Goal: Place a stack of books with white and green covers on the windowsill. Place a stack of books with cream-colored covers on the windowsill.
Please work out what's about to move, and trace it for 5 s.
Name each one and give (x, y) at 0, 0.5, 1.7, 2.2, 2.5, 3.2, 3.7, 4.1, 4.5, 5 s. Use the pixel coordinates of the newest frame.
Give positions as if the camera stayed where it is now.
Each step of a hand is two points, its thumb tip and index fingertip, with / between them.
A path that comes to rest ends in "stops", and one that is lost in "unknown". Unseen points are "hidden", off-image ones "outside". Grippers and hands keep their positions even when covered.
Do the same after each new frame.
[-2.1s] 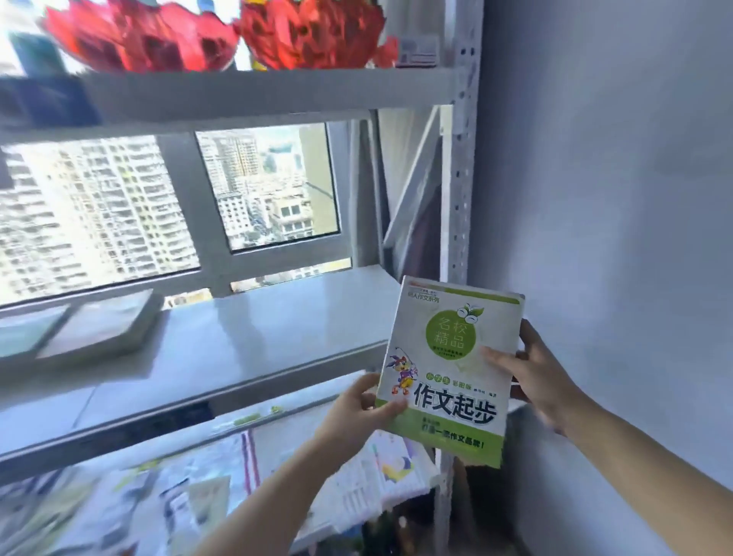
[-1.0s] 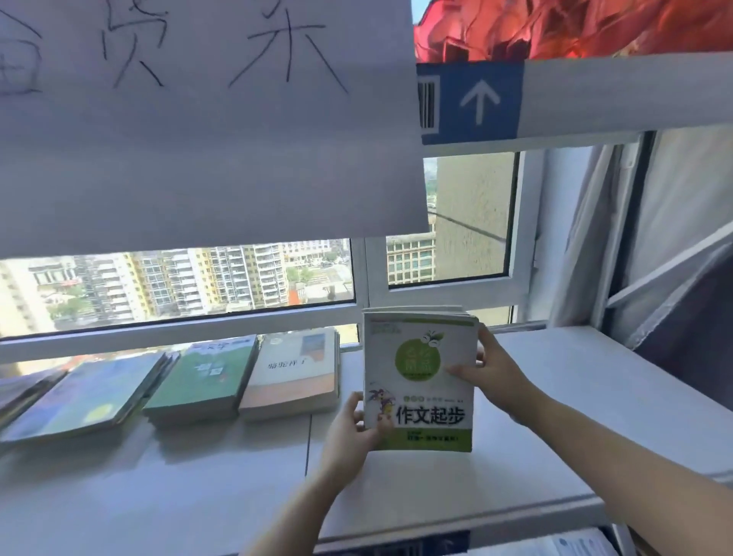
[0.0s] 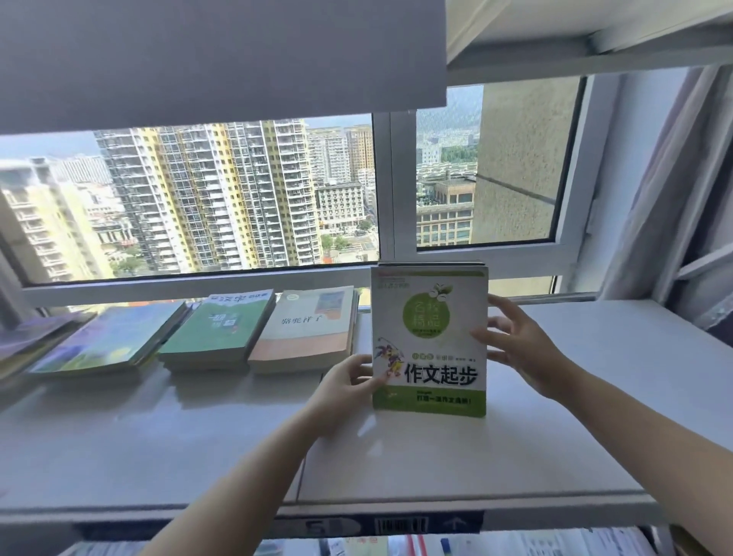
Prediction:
stack of books with white and green cover: (429, 340) (423, 309) (413, 328) (410, 331) (410, 331) (410, 331) hidden hidden hidden hidden
left hand: (384, 378)/(386, 365) (389, 323)/(382, 333) (381, 321)/(371, 321) (375, 289)/(359, 278) (396, 327)/(386, 315) outside unknown
right hand: (469, 330)/(470, 297) (451, 297)/(449, 296) (432, 306)/(449, 304) (444, 293)/(459, 275) (475, 340)/(495, 314) outside unknown

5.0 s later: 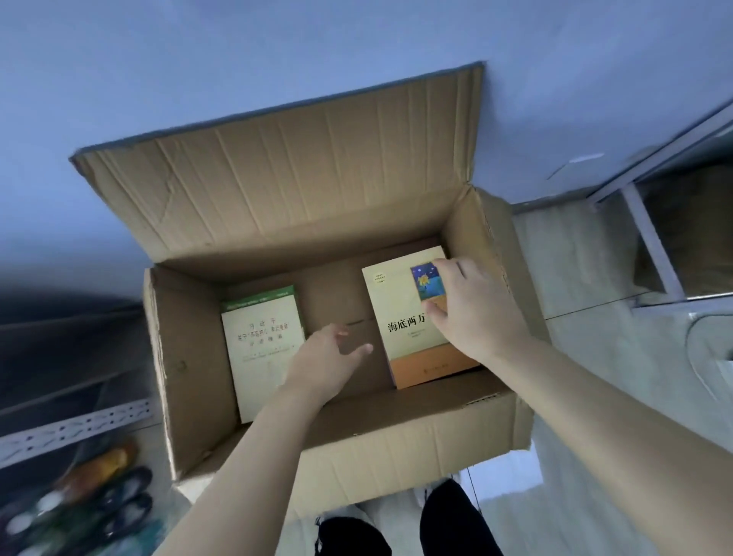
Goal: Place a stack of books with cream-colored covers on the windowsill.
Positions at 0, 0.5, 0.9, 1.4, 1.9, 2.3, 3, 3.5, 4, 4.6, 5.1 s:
stack of books with cream and orange cover: (420, 318) (418, 315) (416, 315) (410, 318) (380, 325) (378, 322) (372, 321) (369, 323) (359, 319) (218, 347) hidden
left hand: (369, 342)/(345, 330) (402, 346)/(377, 347) (410, 343)/(398, 357) (386, 350)/(384, 355) (354, 352)/(352, 355) (353, 348)/(347, 346) (345, 349)/(339, 340) (334, 361)/(333, 348) (314, 354)/(308, 341) (109, 466)/(165, 382) unknown
right hand: (423, 300)/(435, 261) (421, 292)/(452, 266) (422, 289)/(451, 272) (423, 291)/(452, 275) (396, 286)/(403, 311) (399, 278)/(394, 298) (391, 279)/(382, 300) (385, 277)/(382, 298) (381, 269)/(382, 291) (296, 203)/(311, 215) unknown

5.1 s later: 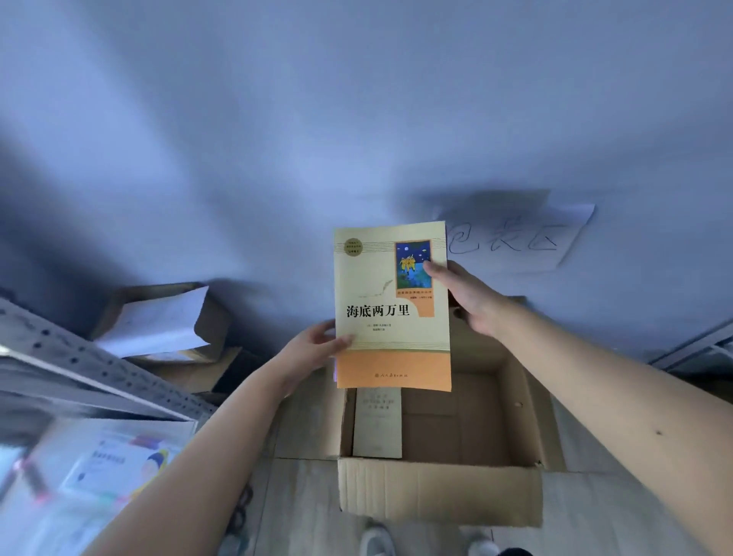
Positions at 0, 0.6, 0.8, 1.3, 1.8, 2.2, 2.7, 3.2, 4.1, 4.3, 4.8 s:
stack of books with cream and orange cover: (392, 306) (307, 300) (243, 349) outside hidden hidden outside outside outside outside outside
left hand: (356, 339)/(352, 326) (277, 387)/(266, 363) (197, 504)/(185, 464) unknown
right hand: (418, 259)/(418, 272) (339, 225)/(330, 242) (261, 259)/(247, 271) outside unknown

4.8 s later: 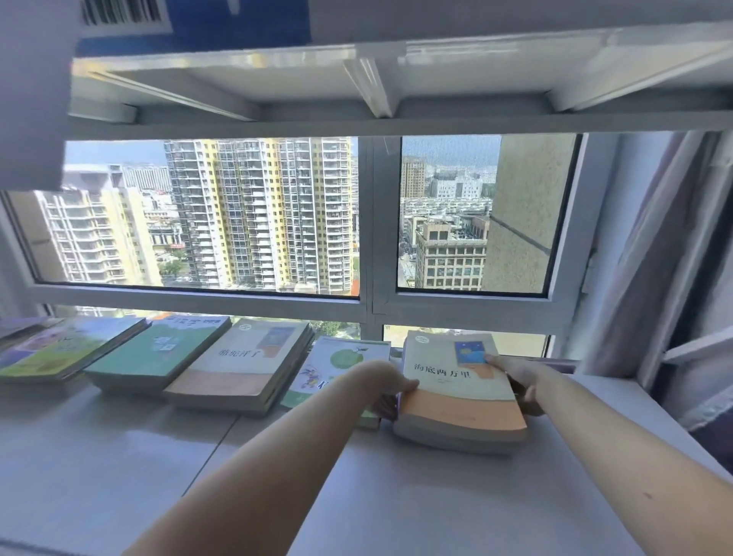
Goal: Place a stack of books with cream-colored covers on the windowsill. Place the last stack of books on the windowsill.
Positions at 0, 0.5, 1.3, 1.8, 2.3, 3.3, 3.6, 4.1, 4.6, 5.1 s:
left hand: (415, 380)/(398, 405) (429, 377)/(395, 378) (405, 363)/(383, 347) (588, 513)/(565, 451) unknown
right hand: (478, 362)/(482, 380) (478, 354)/(486, 376) (502, 376)/(539, 358) outside unknown

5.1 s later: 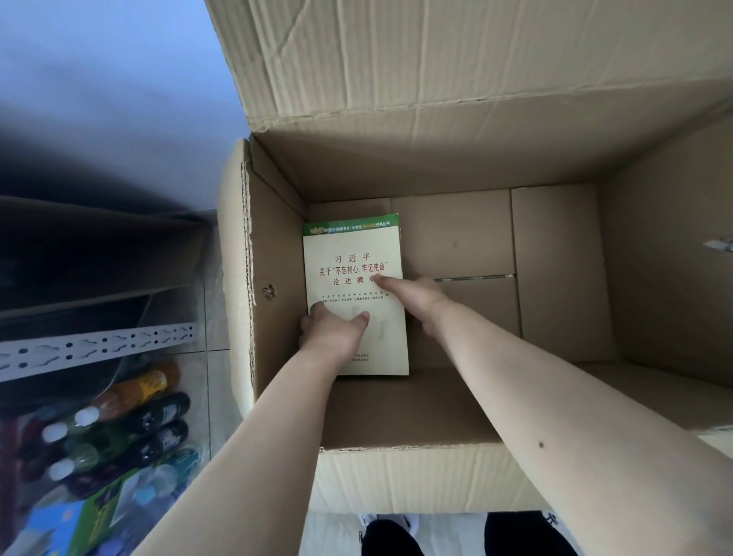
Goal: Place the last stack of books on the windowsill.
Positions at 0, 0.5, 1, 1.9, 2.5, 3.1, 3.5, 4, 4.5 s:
stack of books with pale cover and red title: (356, 296) (391, 286) (396, 285) (464, 263) hidden hidden hidden hidden hidden
left hand: (362, 305)/(321, 299) (373, 327)/(348, 331) (371, 314)/(357, 322) (416, 362)/(366, 353) unknown
right hand: (374, 278)/(384, 289) (408, 270)/(421, 260) (419, 270)/(425, 253) (534, 222)/(529, 180) unknown

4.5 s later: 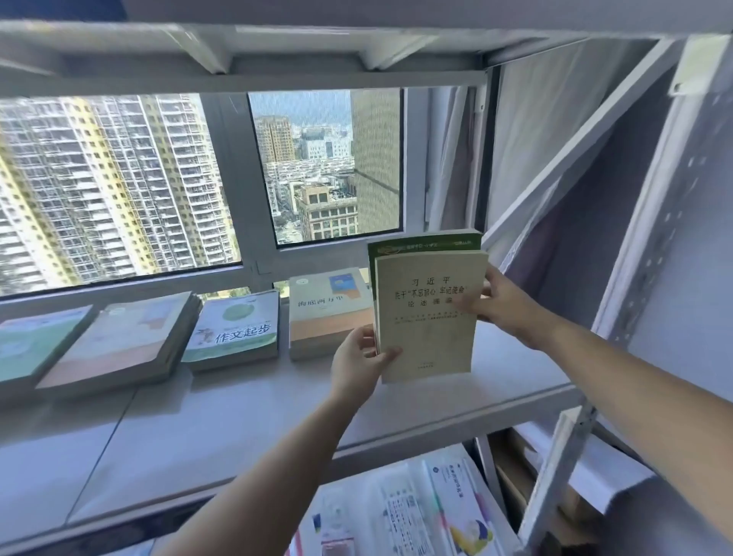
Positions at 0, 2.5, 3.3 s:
stack of books with pale cover and red title: (427, 308) (433, 293) (427, 295)
left hand: (398, 350)/(386, 337) (402, 308)/(390, 310) (407, 295)/(395, 296)
right hand: (450, 301)/(452, 266) (447, 287)/(448, 293) (438, 272)/(452, 280)

